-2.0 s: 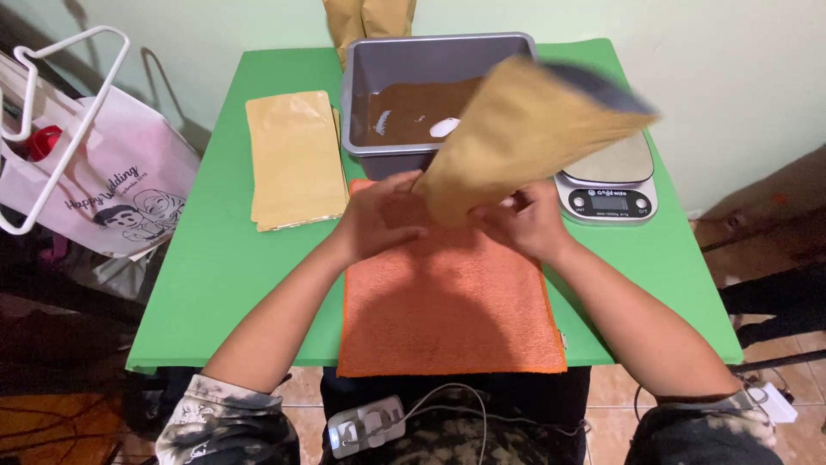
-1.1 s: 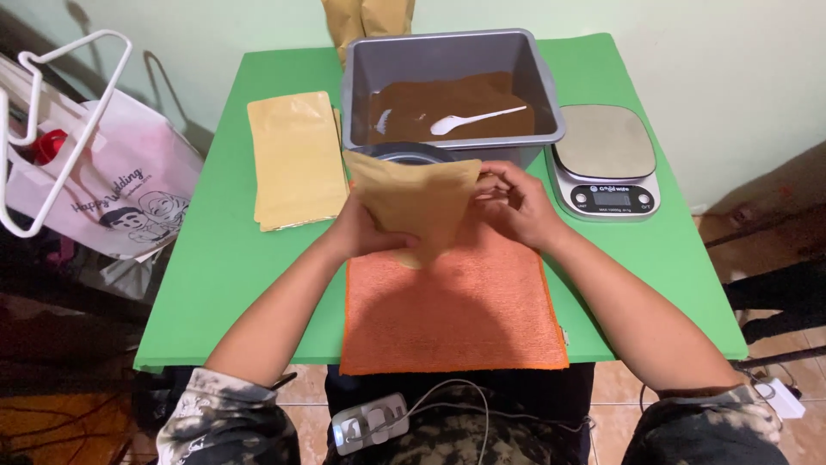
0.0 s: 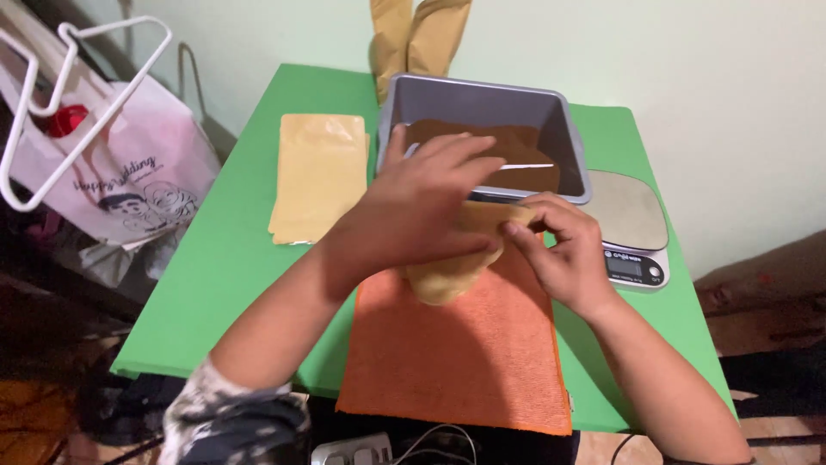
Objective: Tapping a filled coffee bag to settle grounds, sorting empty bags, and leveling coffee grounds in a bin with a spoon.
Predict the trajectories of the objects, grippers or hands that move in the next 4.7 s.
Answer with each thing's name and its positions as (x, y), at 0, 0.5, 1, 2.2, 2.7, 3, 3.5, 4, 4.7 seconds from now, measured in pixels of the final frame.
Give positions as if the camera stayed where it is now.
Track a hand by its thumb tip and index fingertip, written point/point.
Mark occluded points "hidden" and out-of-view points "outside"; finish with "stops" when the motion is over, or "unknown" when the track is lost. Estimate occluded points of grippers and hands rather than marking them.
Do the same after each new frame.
filled kraft coffee pouch: (458, 256) (450, 243) (462, 237) (383, 168) (401, 118) (502, 28) (452, 24) (435, 87) (435, 87)
gray plastic bin: (484, 139) (484, 139) (484, 139) (484, 139) (484, 139) (484, 139) (484, 139) (485, 142) (465, 254)
left hand: (486, 242)/(497, 168) (489, 197)/(460, 190) (467, 205)/(451, 197) (354, 137)/(315, 144) (367, 53)/(346, 69) outside (466, 6)/(469, 1) (473, 192)/(468, 177) (410, 330)/(419, 335)
right hand: (505, 227)/(511, 231) (502, 207)/(504, 202) (509, 205)/(528, 209) (655, 173)/(663, 174) (711, 187)/(712, 176) (713, 182)/(713, 162) (725, 196)/(734, 170) (712, 176)/(722, 146) (742, 229)/(762, 192)

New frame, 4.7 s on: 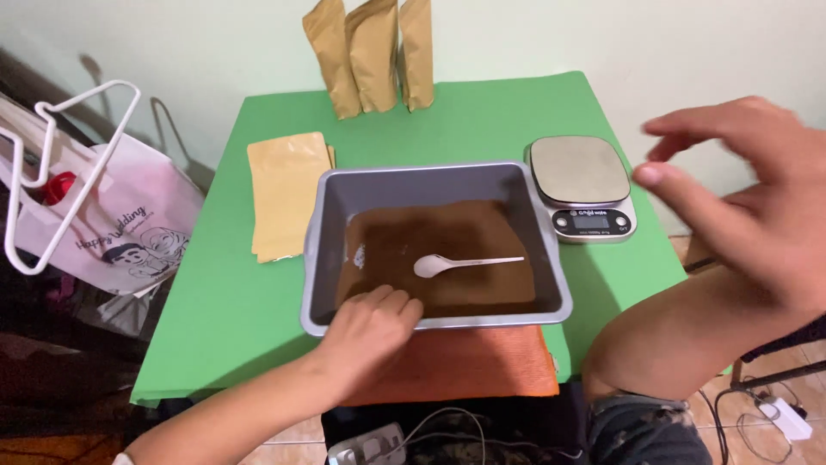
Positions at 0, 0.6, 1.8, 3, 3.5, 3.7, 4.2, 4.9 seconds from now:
white plastic spoon: (458, 264) (458, 264) (447, 264) (448, 222) (448, 224) (448, 224) (446, 216) (444, 216)
left hand: (391, 325)/(398, 328) (393, 326)/(404, 338) (306, 211)/(294, 200) (403, 257)/(398, 246) (407, 255)/(400, 250) (402, 251)/(394, 252) (399, 217)/(395, 219) (391, 271)/(395, 268)
right hand: (632, 172)/(642, 134) (535, 263)/(539, 243) (475, 258)/(477, 253) (466, 198)/(475, 215) (469, 201)/(477, 218) (466, 201)/(473, 217) (462, 197)/(469, 207) (463, 198)/(463, 203)

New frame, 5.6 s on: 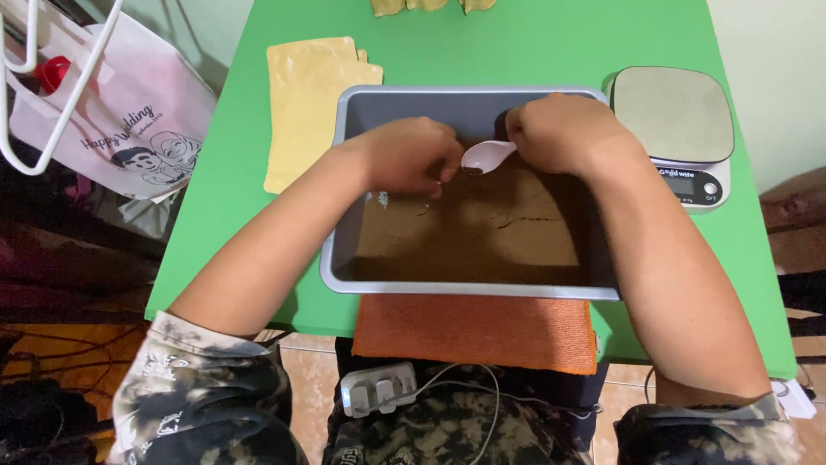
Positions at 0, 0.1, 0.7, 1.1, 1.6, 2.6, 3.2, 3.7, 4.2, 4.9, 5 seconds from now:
gray plastic bin: (474, 194) (474, 194) (474, 194) (474, 194) (474, 194) (451, 192) (456, 192) (454, 195) (457, 201) stops
white plastic spoon: (492, 154) (495, 154) (493, 154) (493, 150) (489, 153) (559, 167) (493, 186) (454, 140) (510, 121) (551, 229) (552, 198)
left hand: (439, 191)/(445, 183) (445, 204)/(456, 193) (452, 208)/(449, 208) (460, 185)/(453, 187) (458, 166)/(448, 164) (321, 173)/(377, 161) (311, 174)/(374, 158) (306, 167)/(375, 159) (305, 163)/(371, 161) (317, 165)/(372, 161) (316, 164)/(372, 161)
right hand: (520, 137)/(518, 143) (519, 138)/(518, 142) (520, 131)/(516, 145) (525, 131)/(517, 139) (520, 155)/(509, 152) (583, 142)/(587, 162) (517, 169)/(528, 168) (463, 138)/(477, 141) (542, 119)/(553, 121) (563, 228)/(584, 226) (589, 183)/(605, 190)

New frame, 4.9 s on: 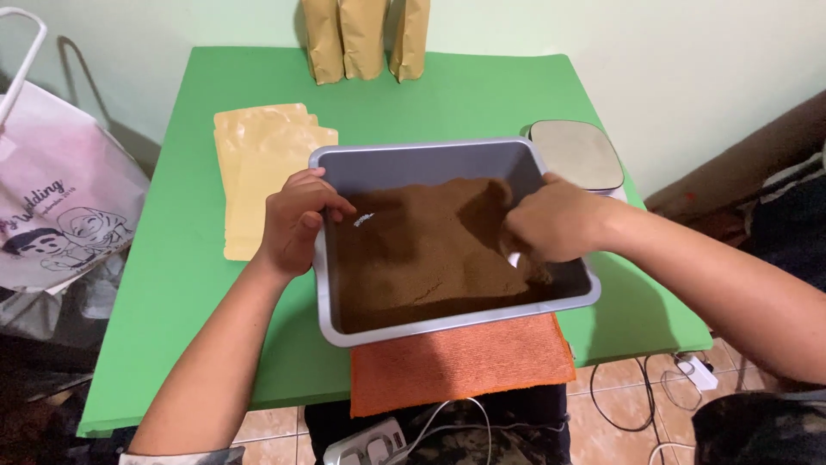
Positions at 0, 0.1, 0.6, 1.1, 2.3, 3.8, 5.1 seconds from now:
white plastic spoon: (515, 258) (512, 231) (489, 245) (465, 260) (458, 246) (359, 195) hidden
left hand: (308, 224)/(350, 215) (307, 223)/(350, 215) (311, 218)/(351, 213) (317, 223)/(350, 216) (323, 217)/(351, 215) (323, 215)/(348, 214) (342, 235)/(344, 238)
right hand: (526, 256)/(541, 251) (540, 214)/(553, 219) (432, 202)/(441, 202) (474, 235)/(485, 243) (454, 220)/(469, 225) (388, 192)/(390, 195) (515, 176)/(519, 187)

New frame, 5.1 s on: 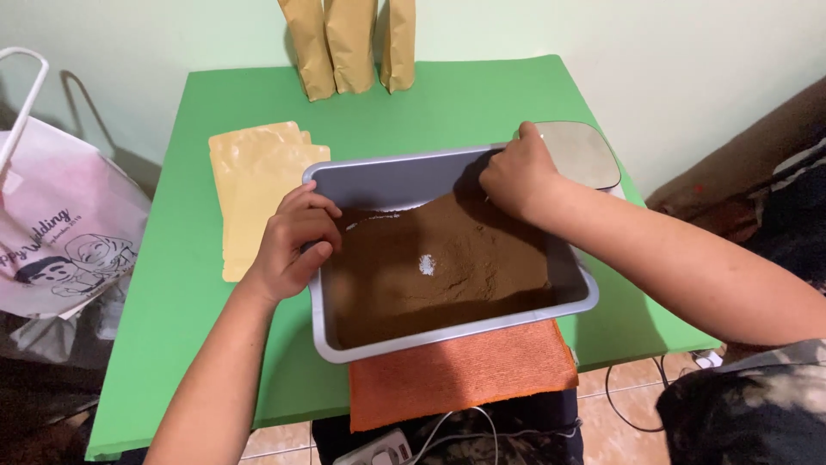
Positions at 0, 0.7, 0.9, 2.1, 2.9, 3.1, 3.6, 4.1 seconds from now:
gray plastic bin: (441, 252) (432, 252) (438, 251) (447, 242) (467, 240) (466, 239) (463, 247) (452, 247)
white plastic spoon: hidden hidden (473, 251) (370, 278) (386, 257) (378, 253) (356, 243) (423, 213)
left hand: (331, 248)/(337, 250) (319, 237)/(322, 257) (318, 239)/(324, 257) (318, 239)/(319, 190) (324, 241)/(325, 190) (324, 240)/(326, 191) (324, 243)/(328, 196) (338, 240)/(339, 240)
right hand: (507, 178)/(512, 189) (520, 257)/(534, 262) (510, 242)/(509, 242) (383, 254)/(388, 260) (396, 239)/(401, 239) (409, 224)/(416, 223) (382, 239)/(386, 248) (441, 200)/(445, 210)

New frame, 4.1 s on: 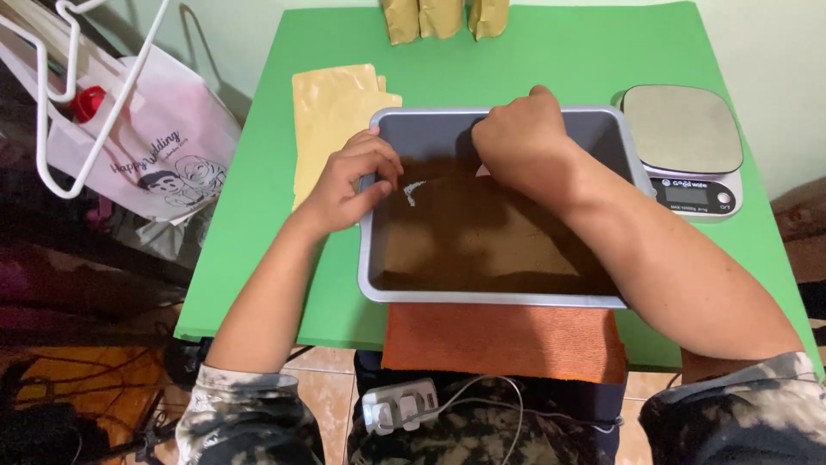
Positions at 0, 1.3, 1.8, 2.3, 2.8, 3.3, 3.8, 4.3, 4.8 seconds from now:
white plastic spoon: (484, 171) (499, 172) (502, 171) (497, 175) (501, 173) (501, 173) (502, 173) (497, 170) (516, 149)
left hand: (390, 183)/(392, 184) (429, 194)/(430, 207) (431, 187)/(435, 186) (445, 190)/(441, 188) (457, 175)/(437, 184) (446, 171)/(435, 176) (452, 178)/(452, 179) (461, 165)/(453, 174) (456, 172)/(444, 178)
right hand: (505, 159)/(509, 170) (520, 151)/(512, 159) (519, 140)/(516, 154) (504, 157)/(504, 153) (517, 153)/(513, 154) (518, 146)/(514, 154) (524, 141)/(518, 151) (514, 140)/(518, 153) (507, 213)/(570, 232)

